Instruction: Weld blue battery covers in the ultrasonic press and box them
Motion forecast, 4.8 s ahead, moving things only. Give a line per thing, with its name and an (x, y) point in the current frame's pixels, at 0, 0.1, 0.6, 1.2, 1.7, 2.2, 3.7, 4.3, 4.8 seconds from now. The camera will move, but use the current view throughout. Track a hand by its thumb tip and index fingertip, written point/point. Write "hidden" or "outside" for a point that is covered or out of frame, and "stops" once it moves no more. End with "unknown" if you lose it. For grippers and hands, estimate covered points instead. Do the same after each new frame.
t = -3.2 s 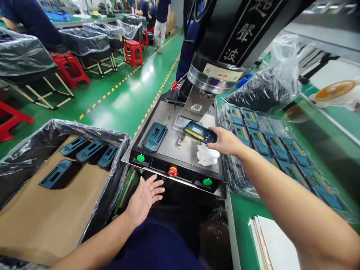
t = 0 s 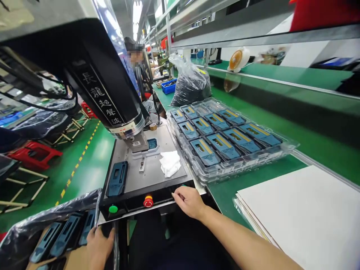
blue battery cover with yellow strip: (148, 145) (148, 145) (148, 145) (142, 147) (139, 148) (123, 174) (150, 243) (146, 243) (147, 244)
right hand: (174, 194)/(177, 200) (175, 193)/(177, 199) (173, 192)/(175, 198) (152, 153)/(152, 151) (144, 150)/(147, 151) (138, 178)/(142, 172) (155, 226)/(155, 231) (153, 224)/(151, 231) (152, 235)/(152, 230)

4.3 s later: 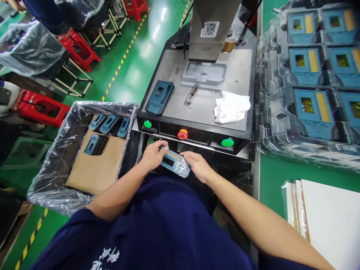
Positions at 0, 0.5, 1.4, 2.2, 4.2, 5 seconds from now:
blue battery cover with yellow strip: (175, 162) (176, 163) (238, 113) outside outside outside
left hand: (167, 148)/(168, 145) (169, 151)/(169, 147) (174, 142)/(174, 140) (154, 142)/(153, 144) unknown
right hand: (182, 153)/(177, 156) (178, 160)/(178, 157) (247, 143)/(260, 108) outside (355, 239)/(331, 226) outside

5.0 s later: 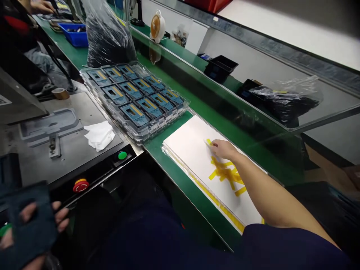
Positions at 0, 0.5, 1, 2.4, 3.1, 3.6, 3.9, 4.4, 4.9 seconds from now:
blue battery cover: hidden (90, 214) (91, 214) (103, 209) (100, 211) (88, 209) (77, 210) (63, 129) (49, 122)
yellow strip: (210, 143) (126, 173) (83, 213) (81, 209) (87, 213) (73, 216) (66, 220) (60, 135) (47, 127)
right hand: (212, 148)/(211, 148) (131, 166)/(137, 164) (94, 197)/(101, 196) (105, 211)/(90, 214) (99, 223)/(91, 217) (97, 229)/(90, 196) (104, 215)/(83, 196) (83, 133)/(69, 119) (68, 122)/(66, 119)

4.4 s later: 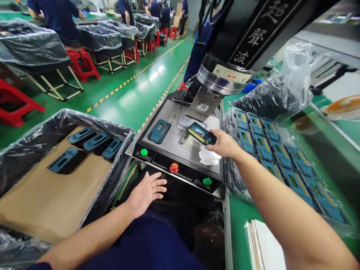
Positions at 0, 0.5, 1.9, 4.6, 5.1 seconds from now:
blue battery cover: (201, 133) (193, 122) (195, 122) hidden hidden
yellow strip: (197, 136) (191, 124) (193, 124) hidden hidden
left hand: (148, 172)/(161, 174) (136, 170)/(149, 172) (156, 169)/(151, 156) (123, 166)/(118, 160) (123, 163)/(116, 156)
right hand: (207, 145)/(207, 131) (200, 130)/(200, 127) (195, 176)/(199, 185) unknown

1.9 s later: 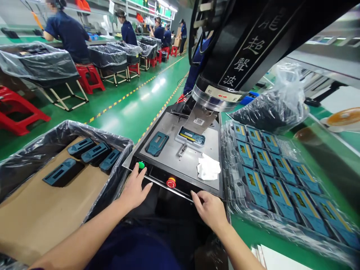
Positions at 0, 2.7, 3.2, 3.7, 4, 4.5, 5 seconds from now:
blue battery cover: (192, 136) hidden hidden (164, 212) (161, 210) (162, 210) (163, 213)
yellow strip: (190, 137) hidden hidden hidden (164, 203) stops
left hand: (151, 184)/(147, 169) (120, 179)/(114, 172) (119, 176)/(113, 168) (161, 206)/(160, 197) (159, 201)/(157, 200) (161, 200)/(156, 190) (160, 193)/(159, 189)

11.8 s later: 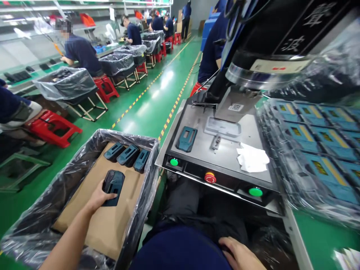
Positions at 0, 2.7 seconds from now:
stack of blue battery covers: (112, 186) (190, 131)
left hand: (116, 192)/(110, 179) (195, 127)/(193, 132)

